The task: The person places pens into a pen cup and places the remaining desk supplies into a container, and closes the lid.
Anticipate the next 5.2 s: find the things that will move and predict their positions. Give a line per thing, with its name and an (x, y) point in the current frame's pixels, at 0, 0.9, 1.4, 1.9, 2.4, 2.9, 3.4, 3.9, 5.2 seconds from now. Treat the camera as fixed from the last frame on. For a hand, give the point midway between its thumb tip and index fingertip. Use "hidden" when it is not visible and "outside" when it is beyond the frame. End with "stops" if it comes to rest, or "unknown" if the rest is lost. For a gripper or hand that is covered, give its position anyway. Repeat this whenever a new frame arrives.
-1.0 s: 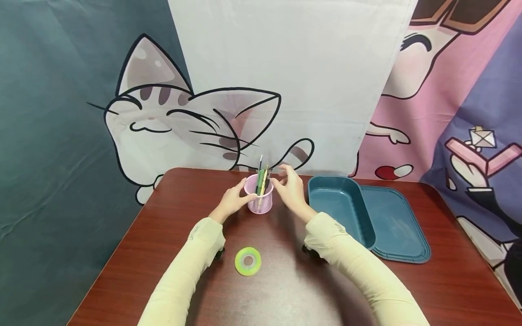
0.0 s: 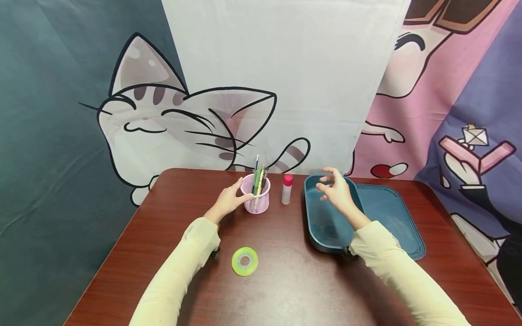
orange tape roll: hidden (209, 229) (209, 229) (209, 229) (209, 229) (208, 228) (208, 228) (211, 225) (252, 224)
left hand: (246, 186) (229, 196) (217, 213) (210, 224) (208, 229) (205, 231) (205, 230) (210, 227) (251, 226)
right hand: (320, 176) (351, 191) (366, 195) (365, 202) stops

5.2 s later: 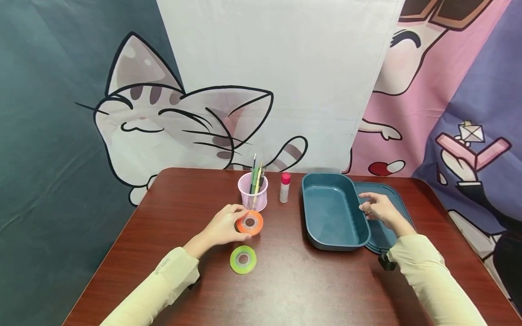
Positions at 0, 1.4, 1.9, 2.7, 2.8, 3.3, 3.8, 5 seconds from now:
orange tape roll: (250, 223) (316, 216) (326, 219) (336, 226) stops
left hand: (248, 225) (315, 219) (325, 221) (336, 231) (336, 231) (335, 233) (338, 225) (289, 177)

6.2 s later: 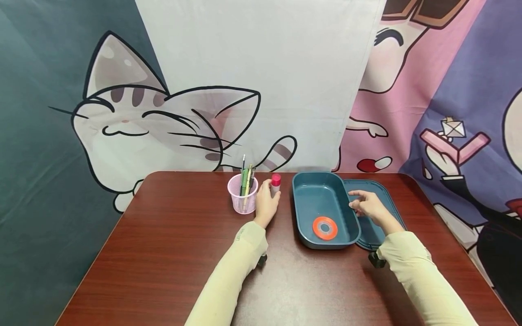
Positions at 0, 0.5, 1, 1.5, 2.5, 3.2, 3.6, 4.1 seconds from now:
glue stick with red cap: (275, 187) (279, 181) (291, 176) (309, 184) (320, 199) (323, 201) (325, 203) (324, 207)
left hand: (275, 186) (280, 181) (292, 174) (312, 180) (323, 198) (325, 201) stops

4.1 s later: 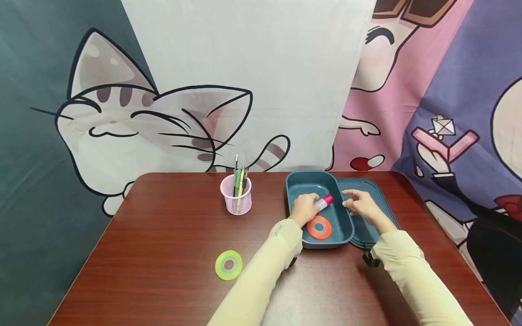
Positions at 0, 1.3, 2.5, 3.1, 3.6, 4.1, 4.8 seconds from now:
green tape roll: (228, 264) (228, 264) (228, 264) (228, 264) (226, 267) (228, 266) (234, 245)
left hand: (320, 202) (288, 212) (244, 245) (230, 266) (225, 269) (227, 268) (234, 247)

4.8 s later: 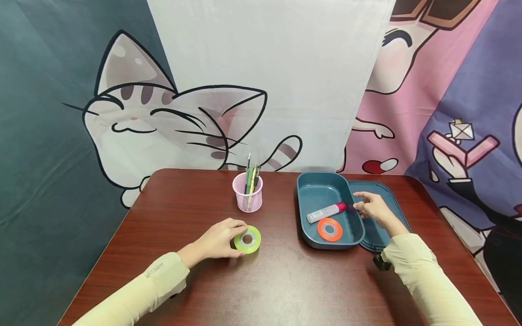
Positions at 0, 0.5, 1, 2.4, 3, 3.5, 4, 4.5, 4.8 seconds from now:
green tape roll: (247, 239) (264, 226) (287, 212) (317, 194) (317, 196) (317, 198) (317, 199) (315, 202) (312, 202)
left hand: (245, 243) (262, 229) (286, 215) (316, 197) (317, 199) (318, 202) (318, 202) (318, 199) (315, 193)

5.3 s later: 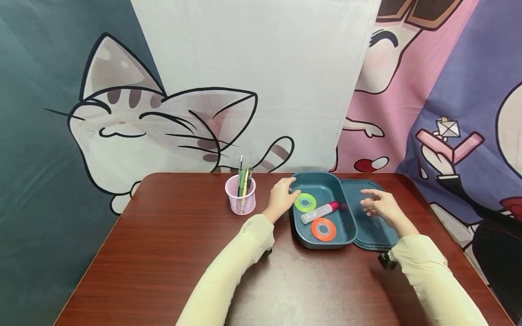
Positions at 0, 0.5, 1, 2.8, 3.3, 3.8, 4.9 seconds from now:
teal container lid: (369, 216) (369, 216) (369, 216) (375, 213) hidden hidden (363, 189)
left hand: (298, 185) (292, 195) stops
right hand: (363, 198) (379, 206) (394, 217) (407, 217) unknown

